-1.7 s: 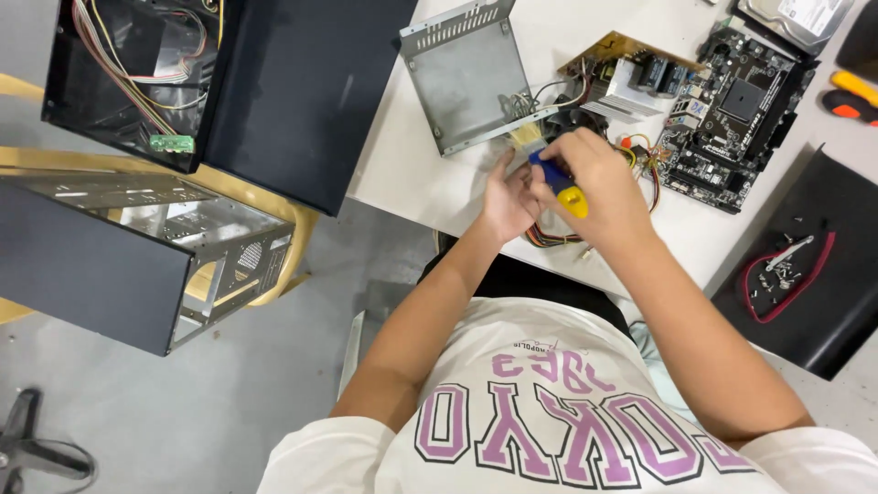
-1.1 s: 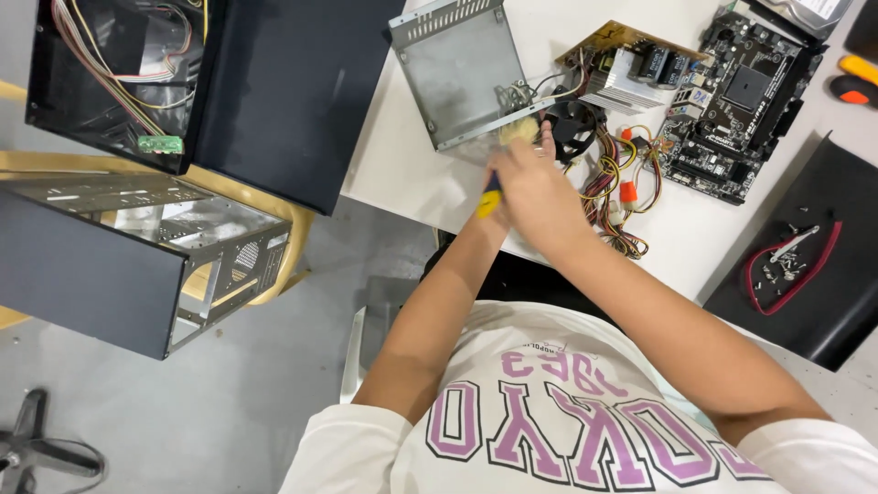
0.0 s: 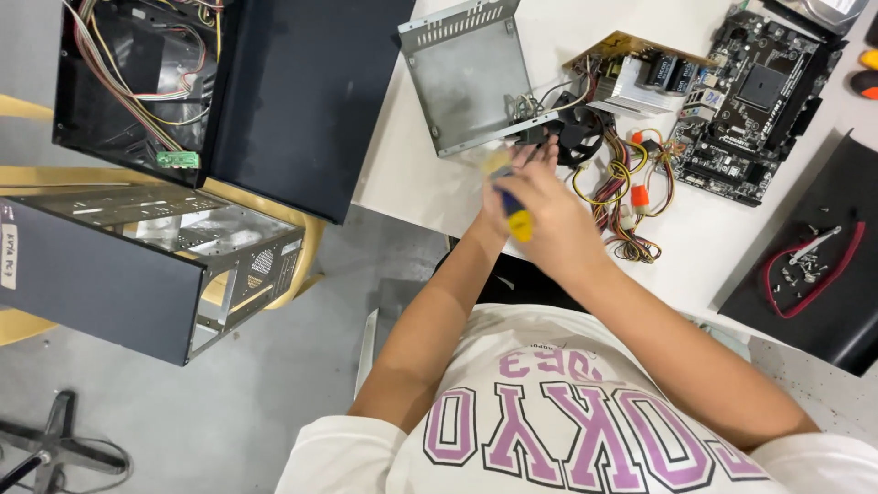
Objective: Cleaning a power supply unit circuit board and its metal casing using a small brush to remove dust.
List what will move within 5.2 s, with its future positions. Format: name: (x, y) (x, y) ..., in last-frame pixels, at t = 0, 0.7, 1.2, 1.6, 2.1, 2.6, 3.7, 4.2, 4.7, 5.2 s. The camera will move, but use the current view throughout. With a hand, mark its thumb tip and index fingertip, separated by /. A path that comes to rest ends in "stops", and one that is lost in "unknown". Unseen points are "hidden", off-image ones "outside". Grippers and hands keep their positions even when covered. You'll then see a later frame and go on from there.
small brush with blue and yellow handle: (509, 199) (656, 158) (638, 147) (617, 162) (649, 180) (606, 57) (464, 111) (437, 212) (478, 143) (462, 213)
grey metal power supply casing: (469, 80) (469, 80) (469, 80) (469, 80) (469, 80) (470, 72) (467, 155) (480, 147) (463, 156) (484, 146)
left hand: (508, 153)/(536, 143) (533, 132)/(517, 139) (525, 133)/(520, 144) (533, 144)/(525, 151) (544, 189)/(549, 179) (455, 162)/(444, 142) (430, 94)/(435, 76) (425, 98)/(431, 70) (418, 106)/(429, 75) (420, 119)/(428, 77)
right hand: (495, 202)/(494, 181) (656, 150)/(652, 155) (638, 136)/(636, 143) (619, 151)/(619, 157) (660, 169)/(646, 170) (589, 42)/(592, 47) (444, 126)/(442, 113) (449, 203)/(439, 197) (469, 165)/(470, 156) (464, 214)/(470, 209)

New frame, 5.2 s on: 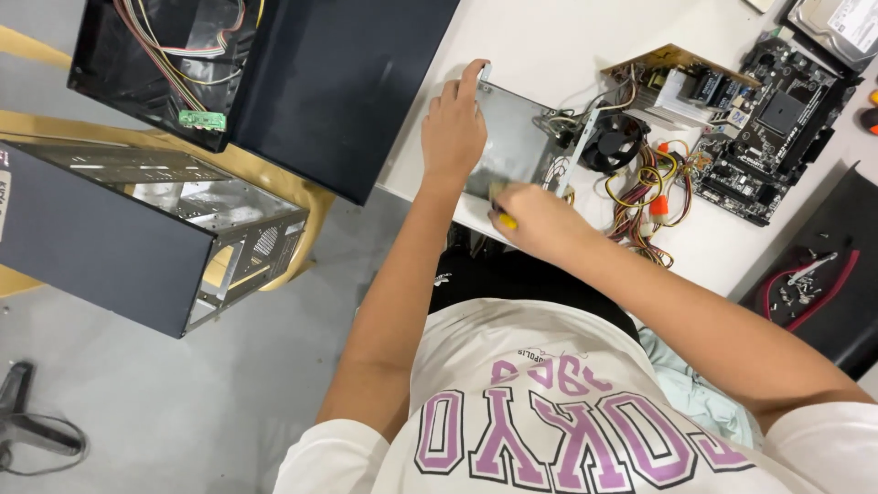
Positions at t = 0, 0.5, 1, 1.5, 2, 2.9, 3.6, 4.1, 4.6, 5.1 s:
small brush with blue and yellow handle: (501, 207) (524, 163) (499, 208) (630, 173) (599, 176) (600, 188) (604, 193) (592, 184) (592, 185) (613, 199)
grey metal power supply casing: (521, 144) (510, 143) (519, 142) (497, 135) (501, 118) (502, 93) (517, 90) stops
black cooling fan: (613, 141) (613, 141) (613, 141) (613, 141) (621, 144) (596, 154) (582, 156) (593, 156) stops
left hand: (466, 109)/(483, 68) (468, 110)/(483, 68) (468, 110)/(482, 67) (507, 91)/(505, 48) (539, 176)/(542, 139) (538, 157)/(548, 134) (543, 167)/(532, 166) (551, 159)/(535, 163) (552, 163)/(539, 163) (553, 166)/(541, 166)
right hand: (503, 208)/(508, 204) (533, 183)/(526, 174) (505, 211)/(517, 212) (610, 160)/(593, 163) (581, 175)/(579, 153) (568, 179)/(594, 154) (574, 173)/(573, 166) (568, 157)/(567, 158) (573, 149)/(577, 156) (608, 159)/(597, 155)

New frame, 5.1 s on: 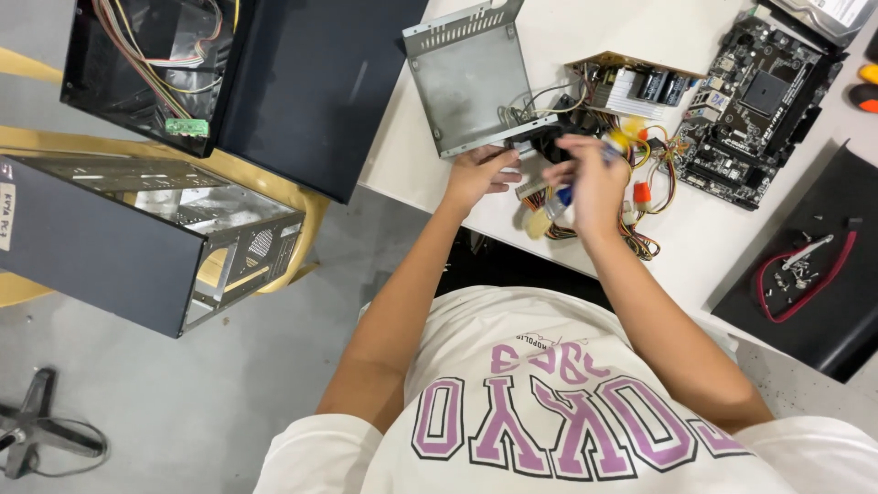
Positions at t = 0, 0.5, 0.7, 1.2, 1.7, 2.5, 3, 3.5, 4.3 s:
small brush with blue and yellow handle: (579, 182) (550, 181) (552, 172) (596, 157) (608, 162) (594, 166) (564, 142) (500, 125) (497, 134)
grey metal power supply casing: (473, 82) (473, 82) (473, 82) (473, 82) (473, 82) (473, 82) (471, 97) (452, 124) (472, 125)
left hand: (520, 153)/(512, 155) (520, 154)/(508, 150) (521, 154)/(508, 151) (513, 148)/(505, 150) (518, 142)/(516, 155) (507, 155)/(498, 152) (474, 177)/(466, 169) (440, 174)/(431, 169) (437, 83)/(444, 65)
right hand: (571, 143)/(561, 139) (539, 183)/(535, 164) (546, 171)/(544, 157) (582, 160)/(570, 153) (612, 155)/(592, 155) (592, 165)/(580, 151) (550, 129)/(550, 125) (485, 125)/(487, 129) (473, 137)/(483, 150)

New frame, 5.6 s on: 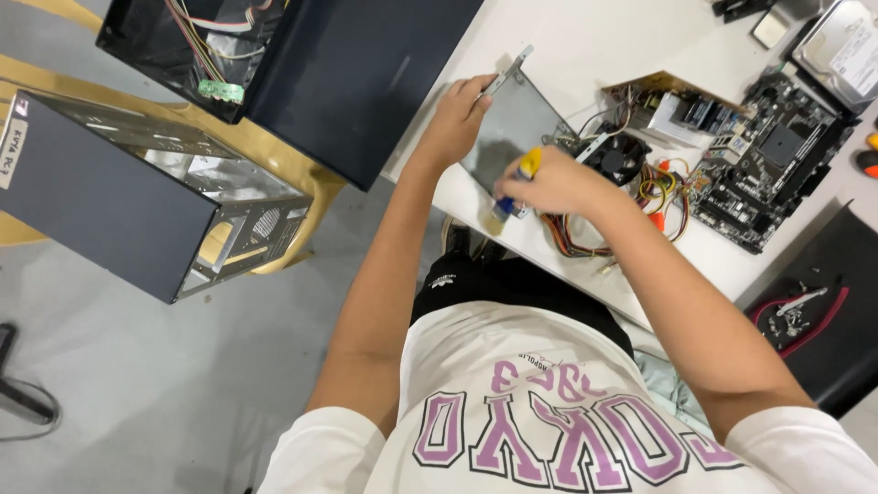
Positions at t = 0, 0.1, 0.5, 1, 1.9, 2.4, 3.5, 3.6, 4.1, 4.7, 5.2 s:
small brush with blue and yellow handle: (513, 192) (538, 143) (545, 146) (574, 130) (572, 131) (536, 164) (528, 143) (524, 139) (525, 170) (573, 128) (702, 261)
grey metal power supply casing: (519, 134) (508, 138) (505, 143) (508, 139) (508, 139) (508, 139) (506, 150) (509, 144) (521, 140) (510, 147) (527, 148)
left hand: (485, 96)/(493, 76) (486, 96)/(492, 76) (481, 99)/(487, 74) (370, 234)/(360, 227) (468, 268)/(470, 265) (484, 188)/(485, 208) (495, 83)/(498, 72) (496, 77)/(505, 69) (494, 78)/(488, 64) (482, 89)/(484, 74) (492, 73)/(483, 80)
right hand: (503, 174)/(500, 188) (517, 143)/(509, 151) (523, 145)/(538, 145) (561, 127)/(561, 114) (559, 126)/(558, 121) (523, 161)/(530, 159) (504, 149)/(505, 140) (508, 155)/(512, 140) (496, 163)/(492, 158) (536, 138)/(534, 129) (665, 250)/(655, 235)

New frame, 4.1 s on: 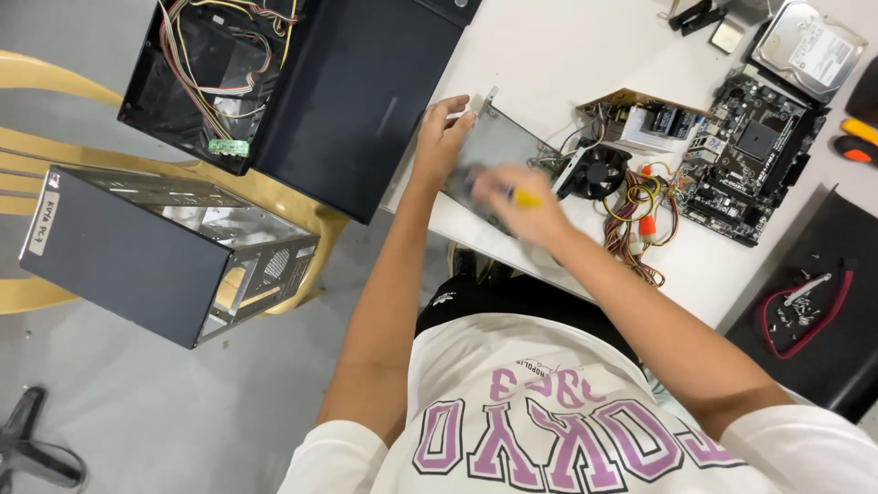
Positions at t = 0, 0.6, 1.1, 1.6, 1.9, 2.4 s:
small brush with blue and yellow handle: (502, 189) (540, 147) (677, 256) (791, 287) (729, 291) (781, 283)
left hand: (472, 110)/(466, 97) (462, 120)/(462, 107) (468, 105)/(462, 112) (473, 116)/(460, 125) (479, 127)/(465, 134) (479, 135)/(468, 141)
right hand: (479, 185)/(474, 182) (512, 159)/(509, 151) (645, 249)/(635, 236) (748, 300)/(756, 279) (704, 323)/(709, 283) (726, 222)/(760, 187)

